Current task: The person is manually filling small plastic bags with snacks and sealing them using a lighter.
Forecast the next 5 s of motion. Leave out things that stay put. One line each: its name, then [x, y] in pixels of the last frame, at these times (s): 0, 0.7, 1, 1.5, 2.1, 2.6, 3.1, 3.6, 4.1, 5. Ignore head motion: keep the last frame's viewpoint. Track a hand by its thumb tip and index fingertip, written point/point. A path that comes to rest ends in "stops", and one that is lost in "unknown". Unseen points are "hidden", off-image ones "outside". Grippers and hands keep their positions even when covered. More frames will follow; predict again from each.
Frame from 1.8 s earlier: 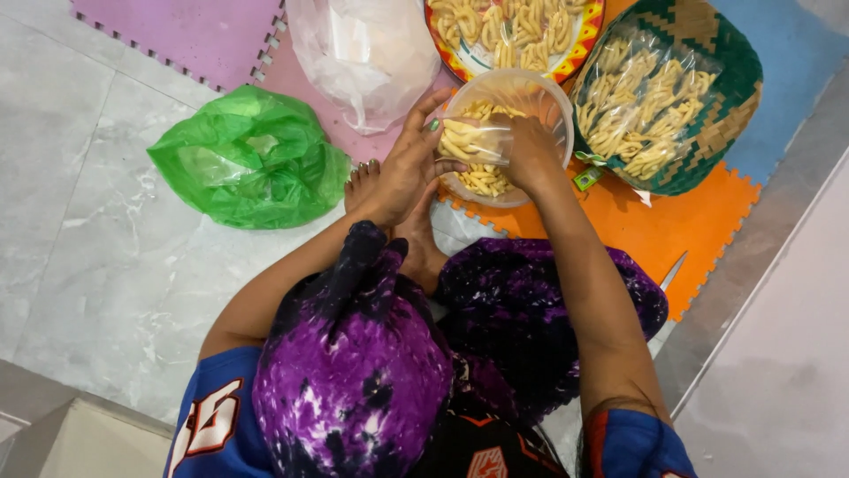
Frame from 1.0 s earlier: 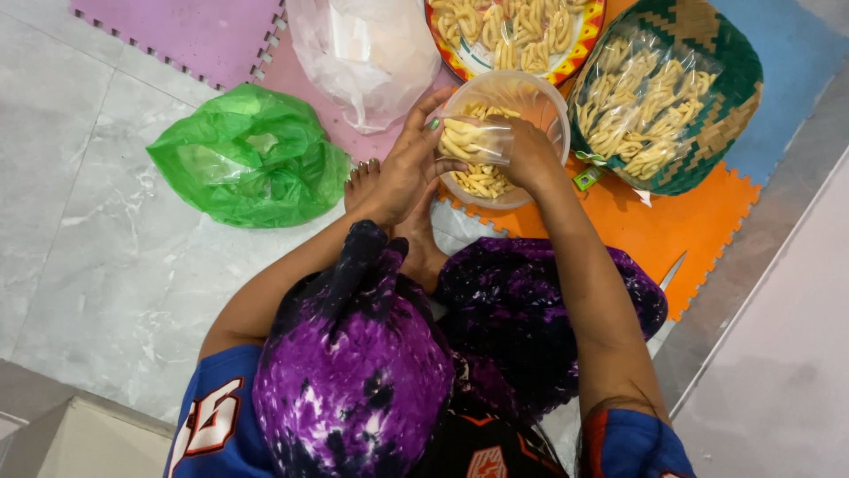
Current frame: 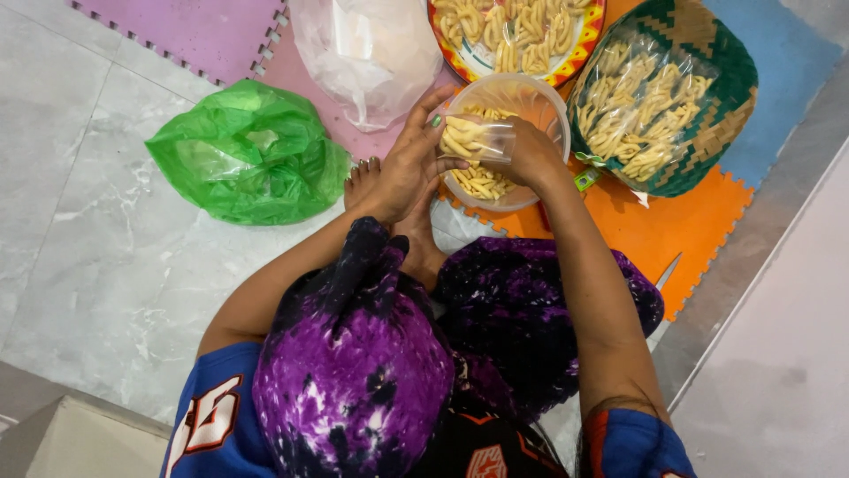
small clear bag of snacks: [474, 139] [471, 135] [472, 135] [476, 136] [492, 142] [497, 151] [496, 151] [495, 154] [497, 157] [489, 161]
long curved yellow snack stick: hidden hidden hidden [556, 115] [537, 134] [524, 145] [518, 150] hidden hidden hidden
left hand: [441, 125]/[452, 88] [436, 123]/[447, 88] [437, 123]/[448, 89] [444, 127]/[452, 88] [477, 159]/[468, 90] [479, 165]/[480, 97] [475, 162]/[477, 100] [476, 161]/[479, 100] [480, 166]/[490, 108] [473, 173]/[494, 123]
right hand: [487, 165]/[488, 138] [493, 141]/[489, 127] [509, 136]/[507, 120] [589, 129]/[595, 117] [548, 155]/[557, 155] [536, 163]/[543, 159] [531, 169]/[529, 161] [529, 174]/[527, 171] [530, 177]/[530, 170] [506, 178]/[511, 170]

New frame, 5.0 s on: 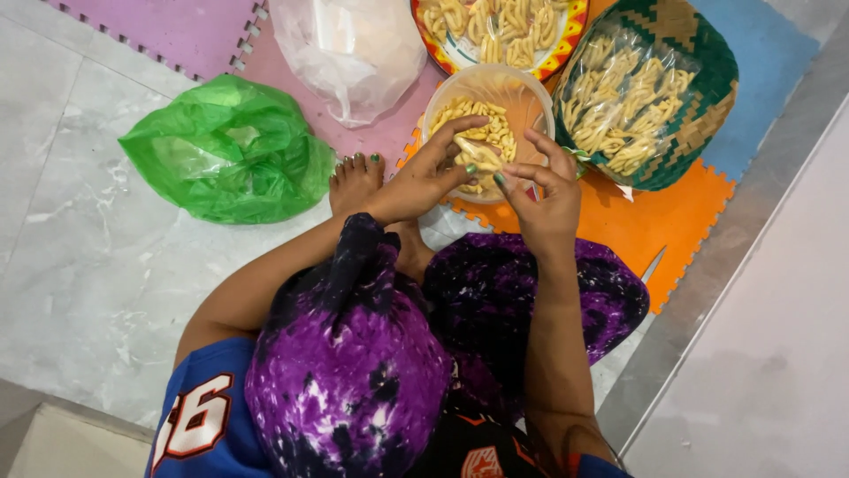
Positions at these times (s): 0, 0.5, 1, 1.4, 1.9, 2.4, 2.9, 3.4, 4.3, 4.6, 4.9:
small clear bag of snacks: [480, 158] [482, 159] [485, 165] [483, 164] [472, 160] [470, 161] [473, 162] [472, 160] [479, 175] stops
left hand: [464, 169]/[485, 120] [468, 166]/[485, 127] [471, 167]/[484, 118] [472, 167]/[481, 117] [473, 165]/[474, 113] [477, 168]/[493, 151] [454, 131]/[491, 137] [452, 122]/[494, 128] [477, 159]/[490, 162] stops
right hand: [497, 175]/[502, 167] [498, 170]/[503, 168] [511, 170]/[513, 163] [506, 177]/[511, 168] [492, 184]/[492, 178] [497, 174]/[497, 163] [493, 181]/[495, 161] [486, 175]/[489, 164] [490, 180]/[490, 184] [475, 184]/[479, 179] [479, 186]/[483, 179]

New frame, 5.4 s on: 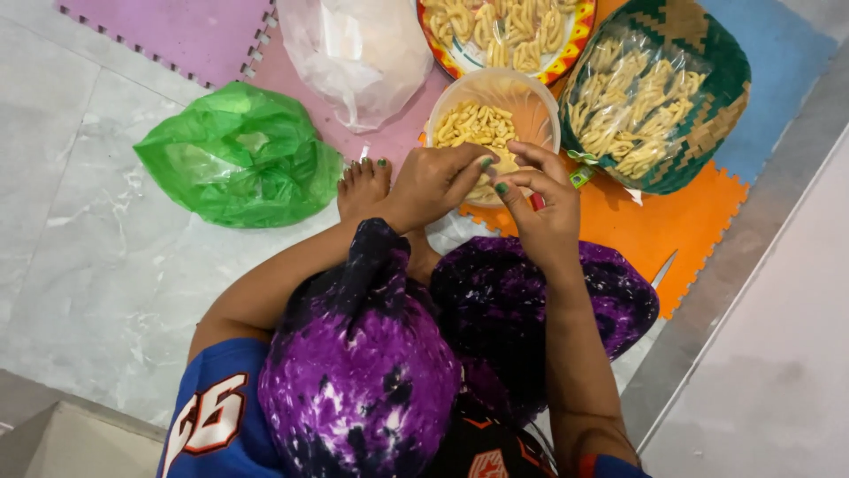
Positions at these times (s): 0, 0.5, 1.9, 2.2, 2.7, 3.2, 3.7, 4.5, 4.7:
small clear bag of snacks: [488, 178] [494, 187] [491, 177] [489, 176] [485, 179] [492, 182] [492, 192] [487, 195] [486, 196]
red stapler: [539, 202] [539, 202] [539, 202] [549, 201] [551, 205] [591, 213] [559, 210] [552, 211] [549, 211]
left hand: [480, 164]/[492, 156] [487, 173]/[497, 164] [487, 169]/[491, 163] [483, 164]/[487, 159] [480, 170]/[485, 163] [480, 177]/[487, 171] [483, 187]/[490, 183] stops
right hand: [494, 179]/[493, 177] [491, 181]/[514, 147] [579, 171]/[581, 169] [534, 202]/[560, 184] [540, 197]/[563, 186] [579, 222]/[579, 178] [505, 224]/[523, 175] [506, 217]/[516, 180] [505, 218]/[514, 180]

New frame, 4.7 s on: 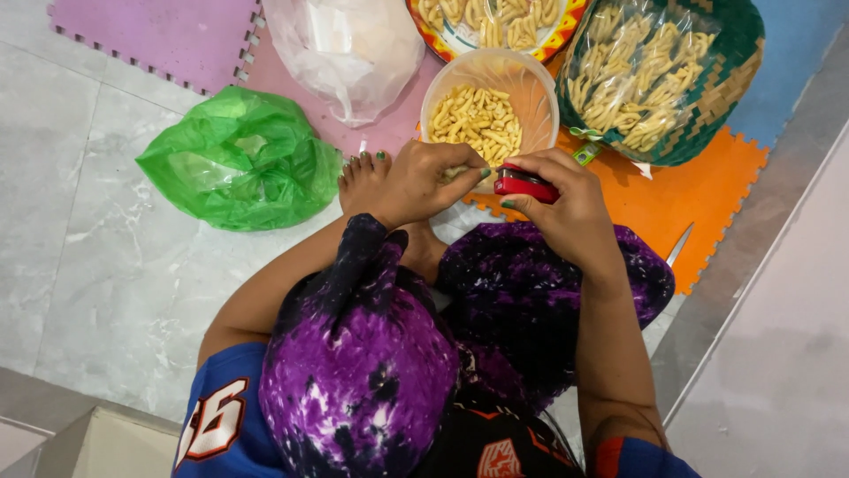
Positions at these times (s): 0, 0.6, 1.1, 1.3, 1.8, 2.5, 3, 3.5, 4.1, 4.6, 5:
small clear bag of snacks: [478, 178] [479, 177] [482, 176] [480, 177] [476, 175] [474, 174] [480, 156] [482, 155] [484, 171] stops
red stapler: [525, 185] [531, 182] [532, 187] [527, 186] [523, 188] [523, 183] [539, 179] [567, 185] [554, 170] [545, 173] [545, 171]
left hand: [477, 171]/[478, 170] [478, 169]/[479, 167] [481, 168]/[480, 163] [482, 169]/[481, 166] [481, 170]/[479, 170] [482, 171]/[479, 169] [471, 149]/[473, 140] [476, 146]/[475, 137] [484, 159]/[483, 144] [487, 166]/[494, 158] [491, 168]/[493, 157]
right hand: [498, 199]/[505, 159] [500, 202]/[514, 153] [502, 212]/[515, 157] [499, 209]/[509, 160] [497, 206]/[504, 166] [497, 198]/[503, 168] [512, 210]/[524, 153] [544, 171]/[565, 116] [515, 171]/[551, 109] [512, 173]/[526, 123] [506, 172]/[535, 114]

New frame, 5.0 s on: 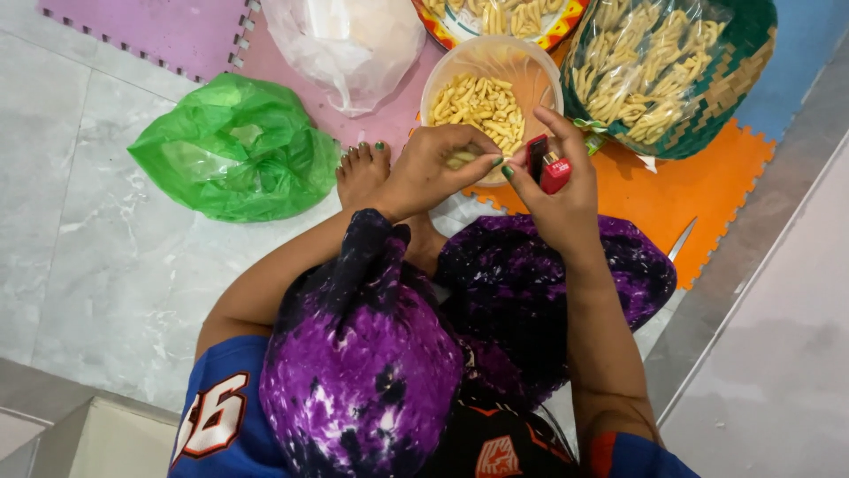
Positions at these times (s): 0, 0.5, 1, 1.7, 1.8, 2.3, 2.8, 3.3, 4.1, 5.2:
small clear bag of snacks: [483, 169] [483, 171] [479, 167] [480, 169] [481, 171] [480, 172] [480, 157] [468, 131] outside outside
red stapler: [548, 165] [554, 163] [558, 176] [529, 190] [528, 192] [525, 193] [567, 171] [544, 179] [556, 170] [556, 170]
left hand: [492, 161]/[494, 151] [490, 167]/[495, 160] [485, 160]/[486, 152] [485, 176]/[484, 168] [485, 175]/[485, 171] [487, 181]/[485, 175] [488, 151]/[497, 146] [457, 88]/[484, 96] [393, 81]/[403, 52] [303, 88]/[314, 73]
right hand: [508, 165]/[538, 106] [512, 166]/[535, 120] [605, 134]/[550, 126] [499, 216]/[507, 165] [499, 215]/[506, 168] [497, 210]/[504, 172] [534, 193]/[557, 140] [545, 167]/[564, 150] outside outside

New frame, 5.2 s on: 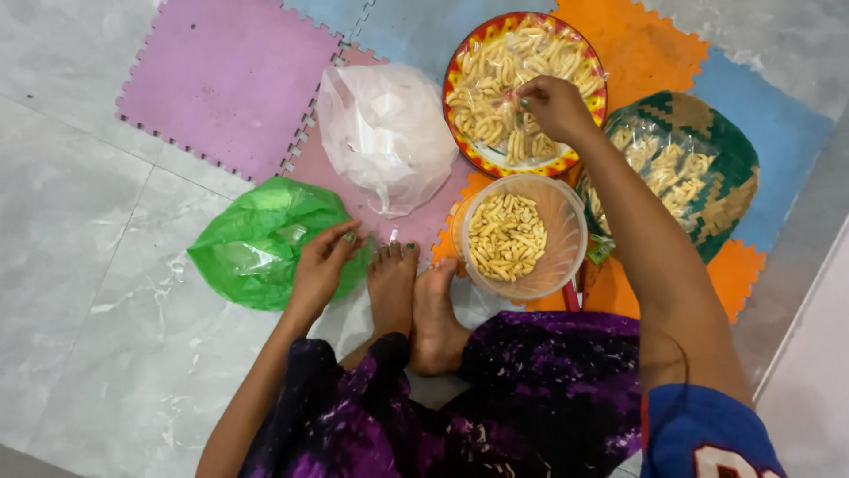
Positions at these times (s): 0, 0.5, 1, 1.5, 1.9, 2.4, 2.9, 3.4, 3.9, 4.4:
small clear bag of snacks: [499, 117] [492, 153] stops
small empty clear plastic bag: hidden hidden hidden hidden [378, 135] [430, 260] [533, 334] [535, 345] [527, 344] [524, 337]
left hand: [349, 240]/[359, 224] [370, 163]/[374, 151] [412, 148]/[379, 149] [372, 144]/[374, 132] [370, 134]/[377, 135] [422, 252]/[422, 243] [521, 325]/[529, 314] [523, 328]/[512, 326] [515, 332]/[524, 329] [520, 327]/[525, 329]
right hand: [524, 101]/[520, 97] [518, 294]/[516, 277] [478, 329]/[473, 320] [482, 330]/[477, 317] [481, 336]/[481, 321] [495, 339]/[505, 311] [568, 336]/[570, 322] [534, 365]/[557, 350] [534, 351]/[552, 337] [524, 339]/[535, 326]

